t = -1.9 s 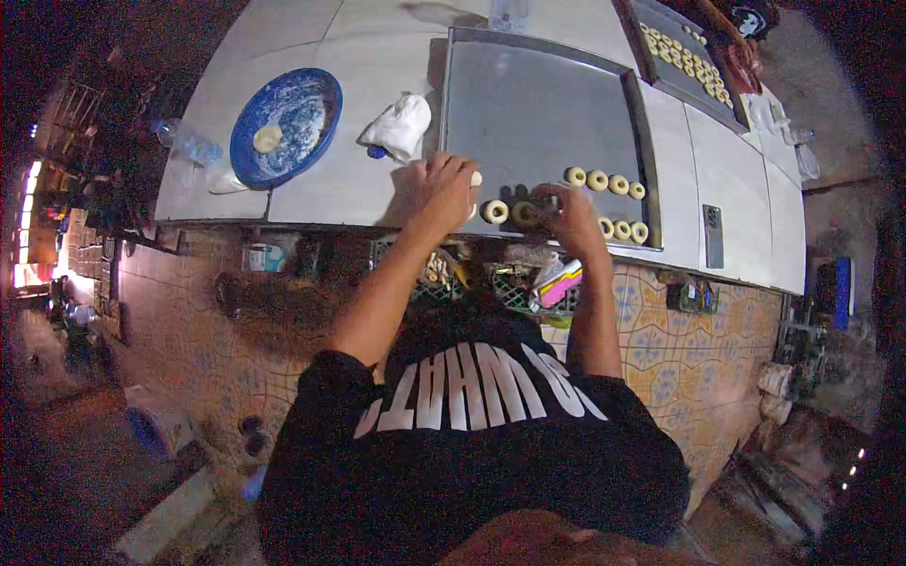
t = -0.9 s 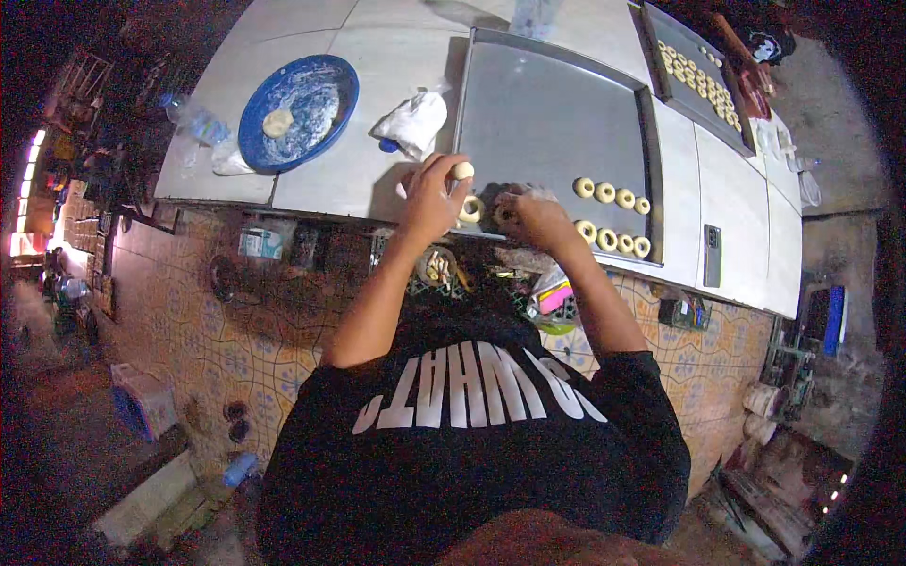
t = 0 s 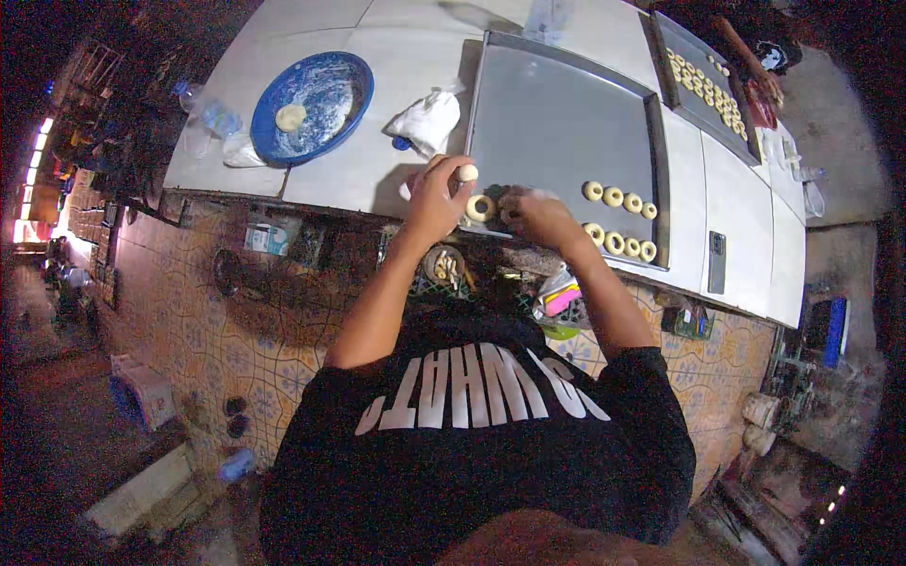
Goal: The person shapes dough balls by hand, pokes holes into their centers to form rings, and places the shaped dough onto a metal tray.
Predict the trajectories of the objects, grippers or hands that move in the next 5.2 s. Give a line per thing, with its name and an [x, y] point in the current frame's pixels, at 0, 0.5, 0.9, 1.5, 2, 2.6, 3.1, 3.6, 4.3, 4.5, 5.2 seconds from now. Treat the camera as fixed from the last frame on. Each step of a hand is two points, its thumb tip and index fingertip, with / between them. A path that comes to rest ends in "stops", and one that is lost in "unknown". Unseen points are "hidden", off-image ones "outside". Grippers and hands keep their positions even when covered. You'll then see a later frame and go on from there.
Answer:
small pale dough piece: [467, 173] [471, 174] [475, 177] [473, 181] [474, 181] [472, 186] [463, 188] [461, 189] [458, 189] [449, 187] [440, 192]
left hand: [470, 183]/[468, 162] [475, 184]/[472, 164] [479, 189]/[477, 168] [478, 193]/[476, 171] [478, 193]/[476, 171] [476, 196]/[473, 175] [468, 199]/[465, 178] [468, 200]/[467, 178] [461, 201]/[459, 181] [456, 199]/[455, 180] [448, 203]/[444, 182]
right hand: [509, 221]/[505, 206] [510, 221]/[508, 207] [510, 223]/[511, 211] [508, 221]/[508, 209] [503, 220]/[504, 210] [495, 214]/[497, 203] [511, 225]/[505, 207] [504, 220]/[511, 216] [524, 229]/[513, 211] [516, 227]/[507, 205] [488, 223]/[480, 209]

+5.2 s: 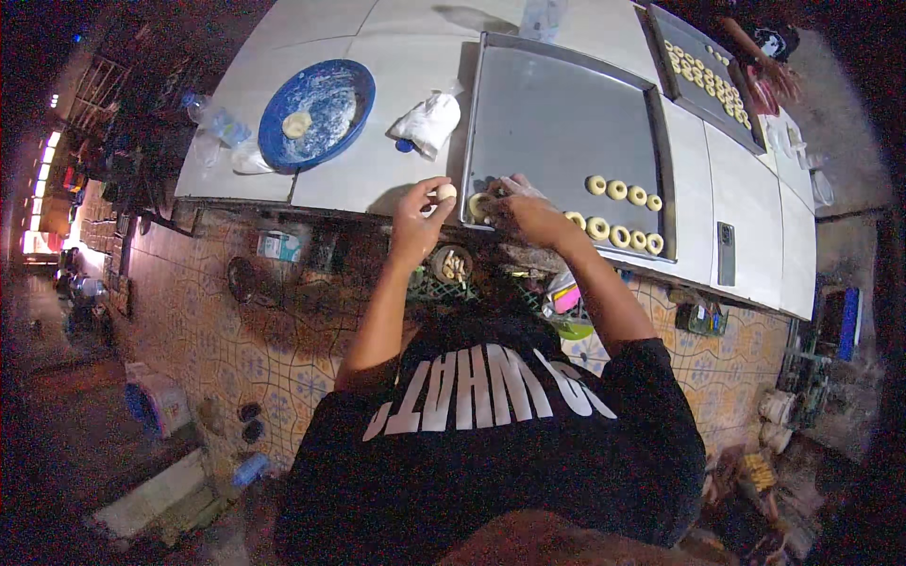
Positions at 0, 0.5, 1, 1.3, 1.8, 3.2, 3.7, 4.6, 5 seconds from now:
left hand: [454, 201]/[450, 181] [450, 205]/[449, 186] [484, 210]/[493, 195] [435, 176]/[466, 140] [487, 192]/[518, 134] [438, 176]/[510, 147] [444, 220]/[497, 170] [417, 176]/[485, 144] [420, 187]/[478, 154]
right hand: [494, 220]/[487, 207] [504, 208]/[494, 180] [495, 160]/[492, 136] [462, 222]/[460, 140] [506, 203]/[534, 94] [393, 248]/[452, 155] [435, 228]/[477, 146] [432, 249]/[468, 183] [433, 240]/[462, 172]

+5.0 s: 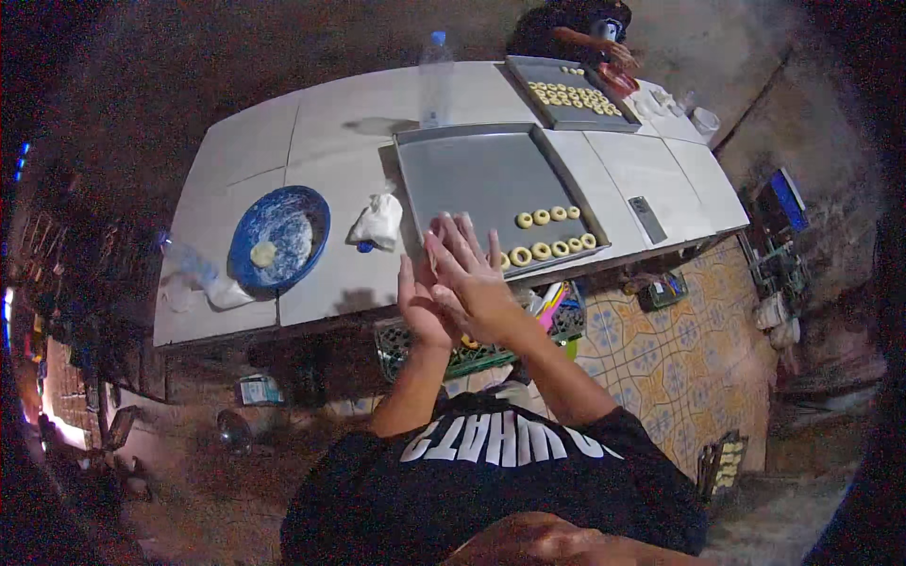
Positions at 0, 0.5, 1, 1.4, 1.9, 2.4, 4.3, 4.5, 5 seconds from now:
left hand: [406, 257]/[438, 220] [390, 257]/[423, 220] [383, 261]/[422, 215] [375, 264]/[419, 218] [377, 253]/[423, 216] [374, 255]/[428, 223] [377, 271]/[423, 237] [382, 265]/[431, 237] [394, 258]/[445, 231]
right hand: [430, 293]/[433, 235] [448, 318]/[445, 294] [439, 325]/[438, 303] [427, 327]/[430, 306] [433, 320]/[434, 297] [435, 327]/[431, 288] [435, 338]/[428, 319] [433, 333]/[432, 311] [450, 311]/[446, 295]

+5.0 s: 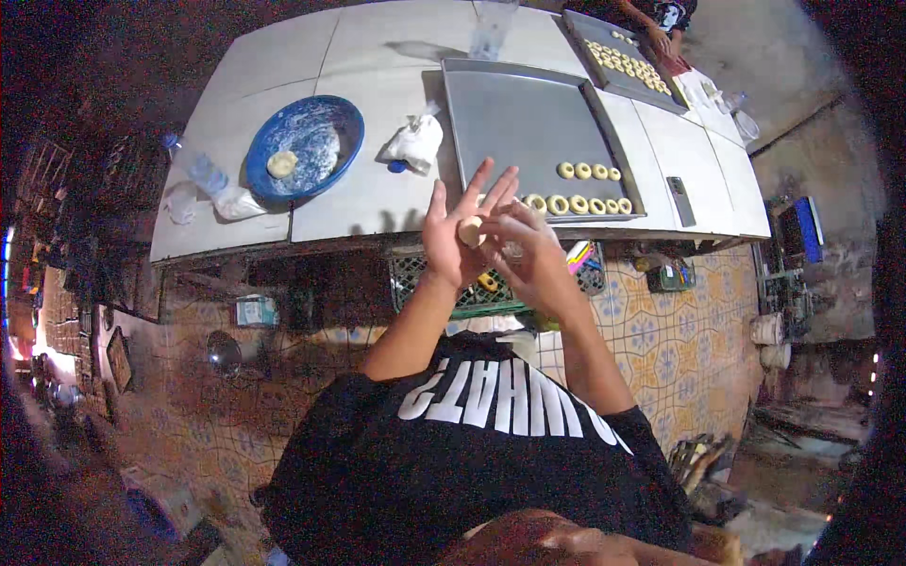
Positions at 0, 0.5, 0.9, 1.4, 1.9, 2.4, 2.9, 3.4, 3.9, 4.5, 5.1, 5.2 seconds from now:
small pale dough piece: [471, 231] [450, 222] [432, 228] [424, 241] [423, 227] [428, 245] [413, 224] [414, 228] [422, 230] [417, 226] [408, 238] [410, 237]
left hand: [438, 179]/[498, 161] [411, 182]/[468, 157] [388, 186]/[442, 156] [366, 195]/[425, 158] [379, 191]/[439, 159] [374, 186]/[438, 153] [351, 193]/[402, 150] [352, 195]/[406, 152] [362, 195]/[416, 152] [358, 195]/[412, 152] stops
right hand: [491, 247]/[490, 228] [464, 259]/[457, 223] [448, 256]/[443, 231] [432, 265]/[428, 243] [433, 263]/[432, 239] [436, 262]/[433, 234] [440, 255]/[422, 234] [417, 268]/[422, 235] [439, 250]/[438, 230] [431, 253]/[430, 229] [431, 257]/[421, 229] [429, 261]/[416, 235]

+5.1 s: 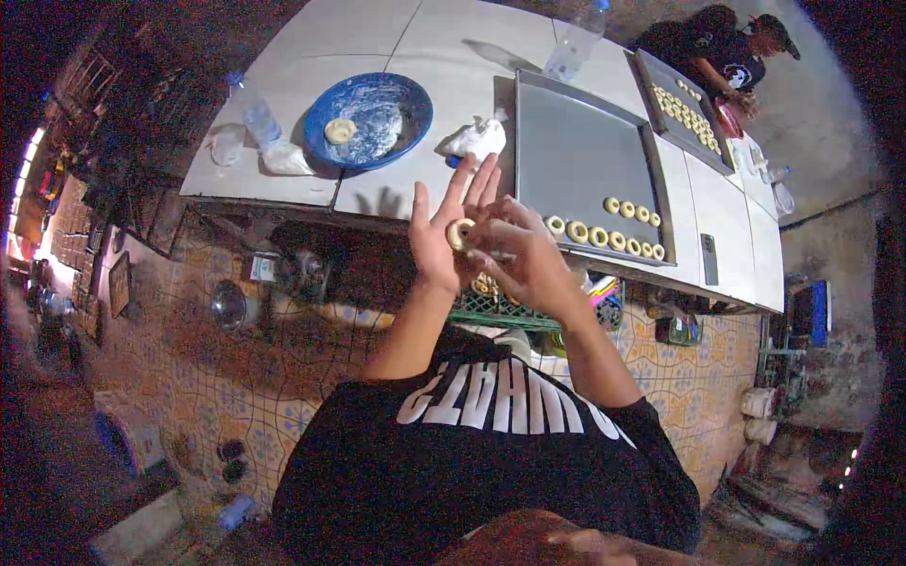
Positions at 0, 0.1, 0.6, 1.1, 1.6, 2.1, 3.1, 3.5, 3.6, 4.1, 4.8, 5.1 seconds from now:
small pale dough piece: [460, 235] [462, 234] [473, 238] [492, 220] [525, 219] [517, 225] [524, 219] [520, 218] [524, 222] [531, 234] [556, 243] [555, 247]
left hand: [415, 183]/[476, 155] [415, 184]/[477, 156] [413, 183]/[475, 155] [470, 188]/[504, 183] [518, 221]/[518, 205] [508, 228]/[512, 211] [508, 224]/[514, 208] [507, 224]/[515, 207] [510, 225]/[519, 209] [523, 229]/[530, 221] [547, 238]/[551, 224] [548, 245]/[550, 230]
right hand: [479, 258]/[475, 229] [476, 262]/[469, 234] [482, 258]/[474, 234] [493, 238]/[489, 222] [524, 232]/[517, 218] [512, 240]/[513, 230] [520, 233]/[518, 220] [518, 232]/[516, 220] [520, 233]/[518, 219] [526, 244]/[524, 230] [546, 257]/[547, 239] [551, 262]/[552, 245]

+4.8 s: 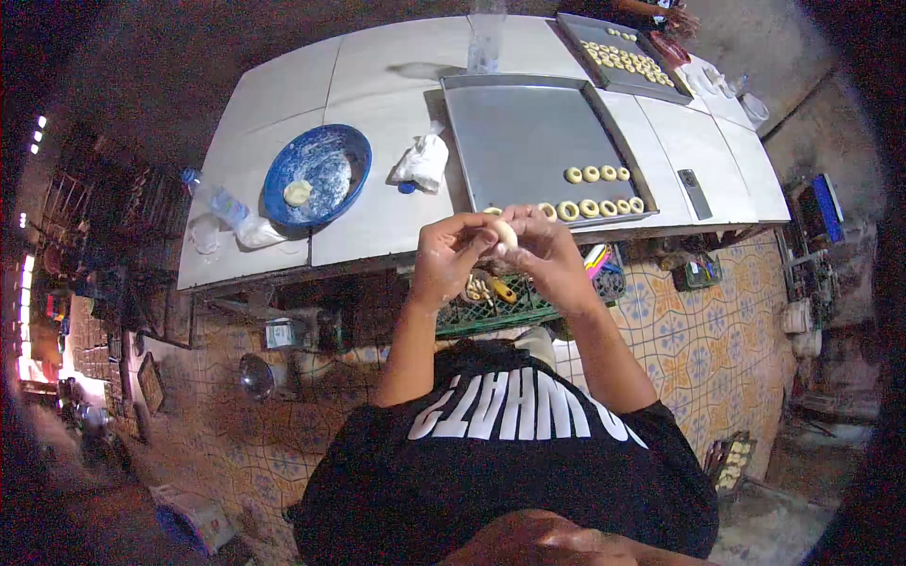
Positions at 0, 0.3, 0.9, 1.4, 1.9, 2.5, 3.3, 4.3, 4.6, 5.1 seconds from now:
left hand: [495, 233]/[497, 218] [499, 239]/[499, 224] [490, 241]/[493, 229] [484, 237]/[489, 226] [488, 234]/[491, 225] [489, 230]/[493, 221] [486, 235]/[491, 225] [481, 239]/[489, 232] [477, 241]/[486, 234] [474, 237]/[482, 227]

